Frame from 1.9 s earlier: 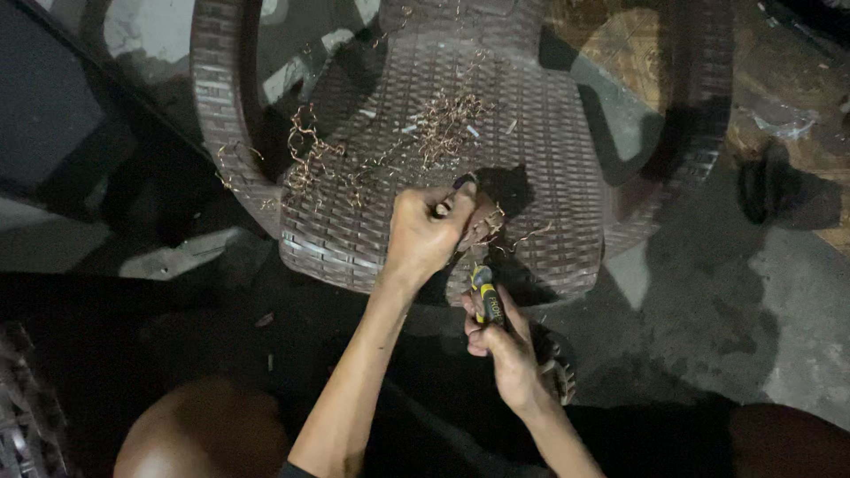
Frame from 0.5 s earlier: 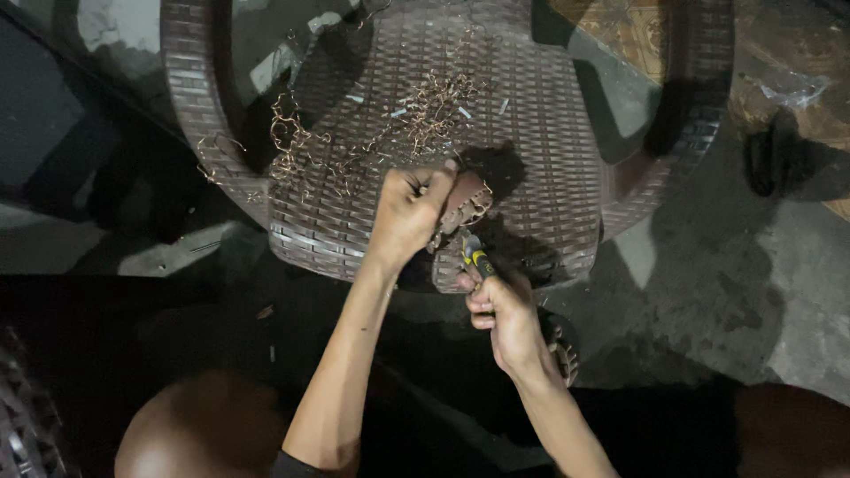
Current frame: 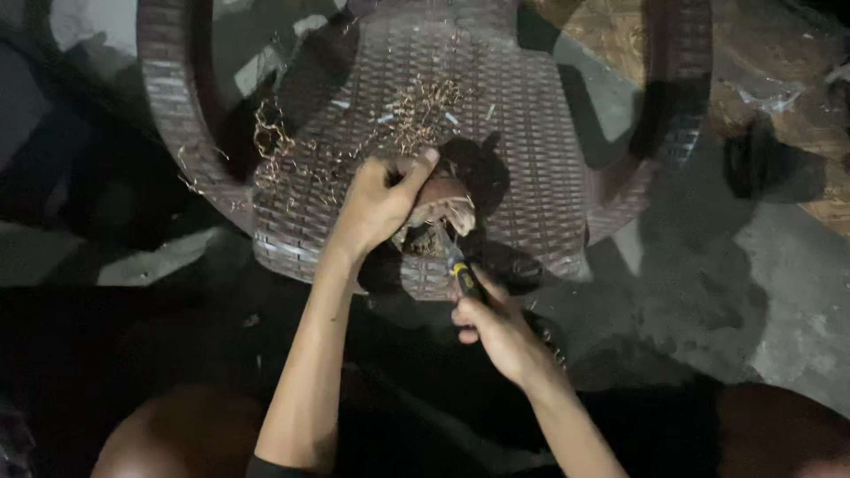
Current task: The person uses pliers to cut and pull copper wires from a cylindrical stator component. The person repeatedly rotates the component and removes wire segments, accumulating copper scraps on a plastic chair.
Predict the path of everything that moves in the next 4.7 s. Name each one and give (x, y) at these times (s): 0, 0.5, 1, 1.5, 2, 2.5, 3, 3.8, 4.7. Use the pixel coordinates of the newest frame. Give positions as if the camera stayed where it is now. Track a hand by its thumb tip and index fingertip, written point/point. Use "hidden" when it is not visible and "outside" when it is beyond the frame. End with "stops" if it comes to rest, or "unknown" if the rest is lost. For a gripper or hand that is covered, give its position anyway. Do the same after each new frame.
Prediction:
yellow and black needle-nose pliers: (458, 264) (490, 325) (526, 185) (521, 202) (528, 268) (495, 278) (485, 270) (479, 287) (488, 272)
reddish-brown cylindrical stator with copper windings: (440, 208) (460, 208) (458, 225) (456, 215) (448, 214) (454, 219) (459, 215) (459, 205) (462, 215)
left hand: (432, 155)/(429, 193) (439, 160)/(445, 165) (469, 174)/(454, 201) (406, 168)/(412, 178) (420, 164)/(423, 208) (437, 167)/(417, 218) (440, 157)/(428, 209) (431, 151)/(429, 201) (452, 162)/(440, 211)
right hand: (456, 301)/(449, 286) (509, 365)/(494, 335) (473, 232)/(500, 196) (479, 247)/(497, 212) (541, 326)/(512, 275) (518, 324)/(484, 299) (483, 304)/(485, 281) (469, 309)/(489, 305) (482, 294)/(501, 272)

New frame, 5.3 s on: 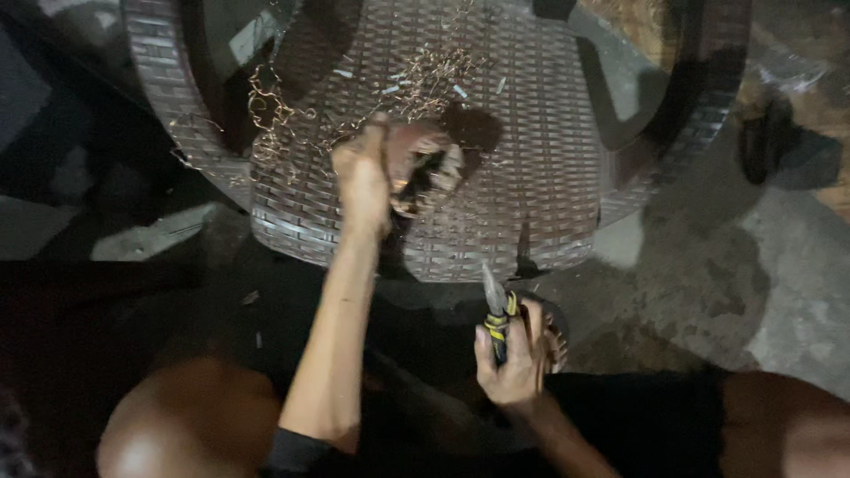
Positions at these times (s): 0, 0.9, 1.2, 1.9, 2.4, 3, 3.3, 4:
yellow and black needle-nose pliers: (499, 315) (486, 250) (501, 257) (483, 266) (539, 249) (543, 235) (524, 234) (506, 241)
reddish-brown cylindrical stator with copper windings: (424, 167) (433, 180) (441, 176) (441, 175) (446, 180) (447, 181) (448, 182) (444, 173)
left hand: (381, 112)/(385, 161) (409, 126)/(399, 182) (413, 122)/(408, 180) (393, 125)/(406, 175) (411, 125)/(412, 176) (419, 122)/(417, 175) (426, 124)/(423, 181) (402, 124)/(410, 171)
right hand: (480, 326)/(497, 302) (494, 275)/(512, 252) (499, 284)/(522, 257) (490, 280)/(472, 273) (540, 274)/(534, 279) (549, 254)/(547, 252) (528, 254)/(522, 256) (508, 264)/(502, 258)

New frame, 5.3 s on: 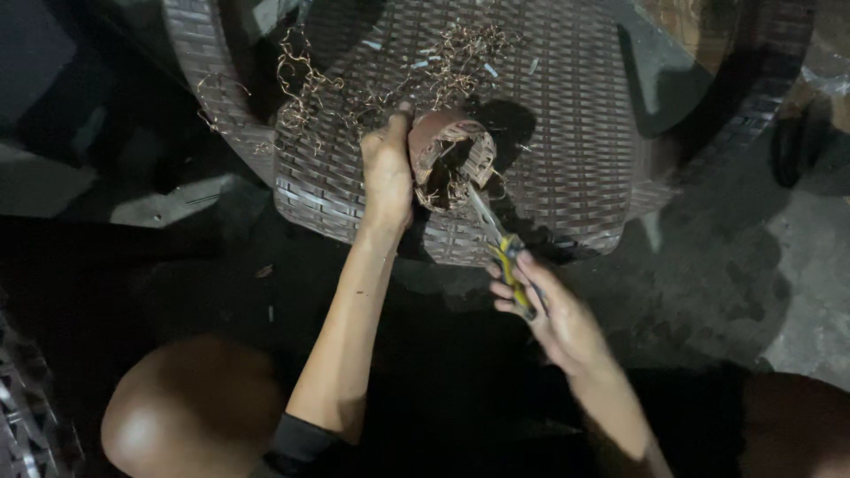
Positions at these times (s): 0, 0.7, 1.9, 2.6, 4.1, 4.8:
yellow and black needle-nose pliers: (509, 250) hidden (512, 247) (513, 248) (520, 232) (552, 253)
left hand: (400, 112)/(416, 145) (400, 113)/(420, 142) (411, 108)/(425, 155) (405, 108)/(419, 158) (422, 122)/(427, 178) (416, 117)/(430, 170)
right hand: (532, 260)/(501, 259) (508, 362)/(493, 342) (500, 281)/(522, 249) (504, 273)/(499, 270) (537, 254)/(513, 244) (554, 279)/(547, 262)

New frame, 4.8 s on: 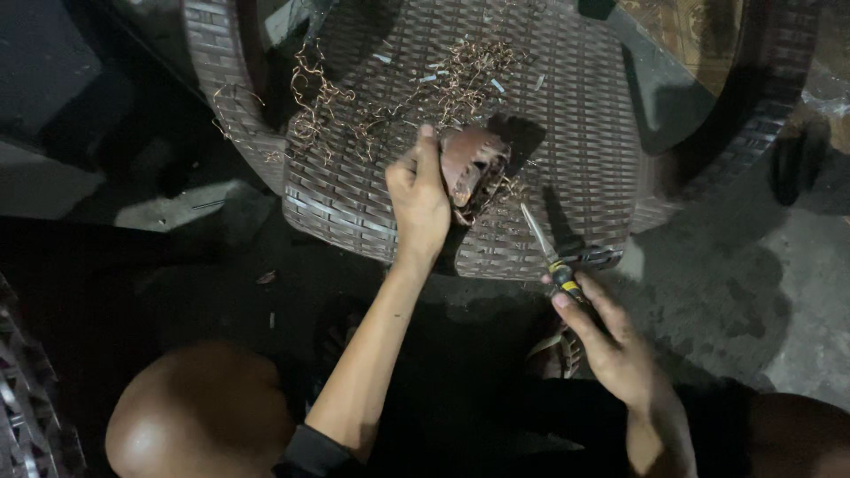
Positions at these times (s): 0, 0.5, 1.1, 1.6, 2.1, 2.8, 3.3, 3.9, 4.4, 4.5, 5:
yellow and black needle-nose pliers: (558, 270) (535, 254) (513, 259) (499, 338) (535, 270) (511, 261) (542, 266) (548, 257) (525, 255) (530, 258) (524, 254)
reddish-brown cylindrical stator with copper windings: (474, 171) (462, 165) (459, 165) (411, 145) (444, 167) (456, 170) (460, 177) (472, 181) (454, 171) (456, 172) (446, 171)
left hand: (425, 132)/(438, 184) (408, 122)/(428, 170) (399, 128)/(422, 180) (339, 136)/(372, 113) (383, 117)/(405, 152) (392, 131)/(423, 157) (396, 141)/(427, 178) (415, 141)/(434, 192) (384, 125)/(412, 167) (392, 130)/(421, 169) (383, 143)/(415, 163)
right hand: (560, 296)/(552, 278) (529, 281)/(544, 268) (509, 279)/(504, 272) (486, 348)/(480, 317) (528, 299)/(535, 276) (531, 285)/(508, 278) (538, 294)/(552, 276) (539, 282)/(551, 275) (510, 281)/(518, 260) (517, 283)/(527, 262) (511, 284)/(528, 265)

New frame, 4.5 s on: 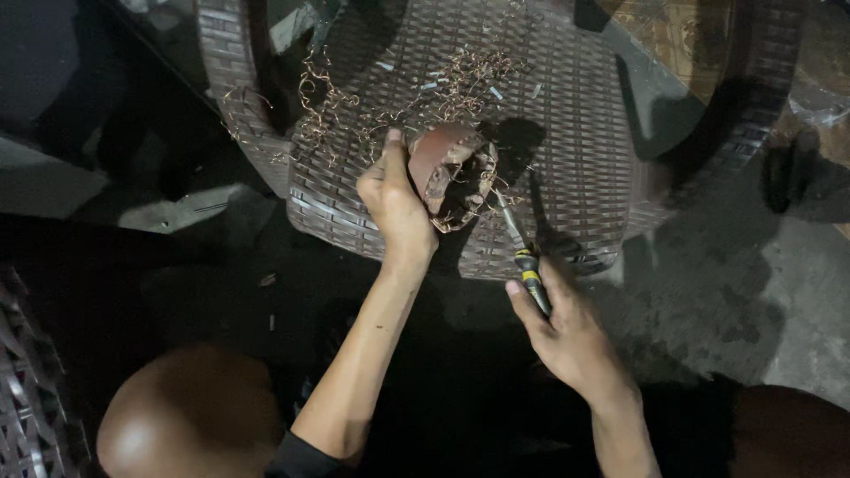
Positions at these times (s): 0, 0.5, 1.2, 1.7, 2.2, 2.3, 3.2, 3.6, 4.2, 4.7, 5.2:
yellow and black needle-nose pliers: (526, 260) (520, 256) (515, 237) (506, 208) (504, 214) (505, 212) (495, 233) (488, 238) (482, 253) (549, 99) (495, 102)
reddish-brown cylindrical stator with copper windings: (453, 177) (443, 176) (449, 167) (447, 165) (453, 167) (455, 167) (461, 173) (460, 174) (457, 175) (457, 142) (463, 140)
left hand: (391, 137)/(419, 174) (383, 149)/(413, 169) (410, 122)/(397, 92) (480, 161)/(471, 139) (501, 162)/(464, 147) (492, 149)/(467, 154) (463, 165)/(471, 162) (455, 185)/(459, 169) (452, 152)/(454, 137) (466, 182)/(433, 118) (487, 193)/(412, 104)
right hand: (513, 284)/(523, 264) (507, 286)/(524, 267) (505, 275)/(529, 247) (499, 243)/(524, 207) (496, 263)/(515, 223) (495, 262)/(511, 218) (490, 271)/(512, 229) (484, 270)/(500, 226) (474, 277)/(488, 264) (534, 135)/(579, 96) (497, 138)/(521, 91)

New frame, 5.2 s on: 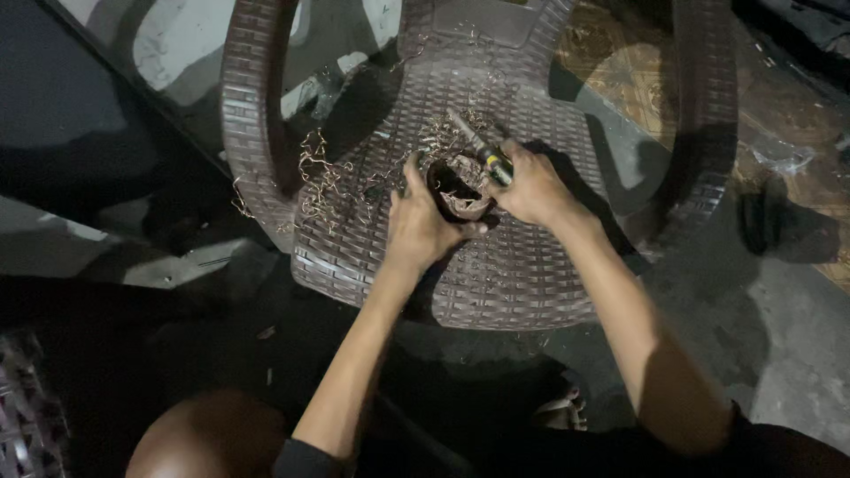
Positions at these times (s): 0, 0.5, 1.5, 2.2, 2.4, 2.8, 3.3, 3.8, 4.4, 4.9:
yellow and black needle-nose pliers: (487, 153) (574, 178) (521, 205) (574, 210) (554, 209) (526, 210) (615, 203) (614, 220) (568, 212) (552, 200)
reddish-brown cylindrical stator with copper windings: (460, 187) (491, 193) (493, 209) (505, 235) (505, 243) (497, 242) (509, 232) (517, 231) stops
left hand: (482, 233)/(413, 157) (493, 237)/(448, 194) (494, 208)/(508, 198) (507, 214)/(512, 208) (513, 222)/(524, 212) (509, 220)/(511, 212) (509, 211)/(503, 199) (512, 231)/(505, 212) (502, 225)/(503, 212) (507, 221)/(513, 212)
right hand: (490, 185)/(510, 143) (542, 198)/(552, 180) (527, 232)/(538, 200) (546, 230)/(547, 217) (533, 236)/(539, 215) (516, 239)/(541, 205) (580, 235)/(606, 208) (567, 240)/(597, 226) (553, 248)/(587, 214) (549, 242)/(574, 200)

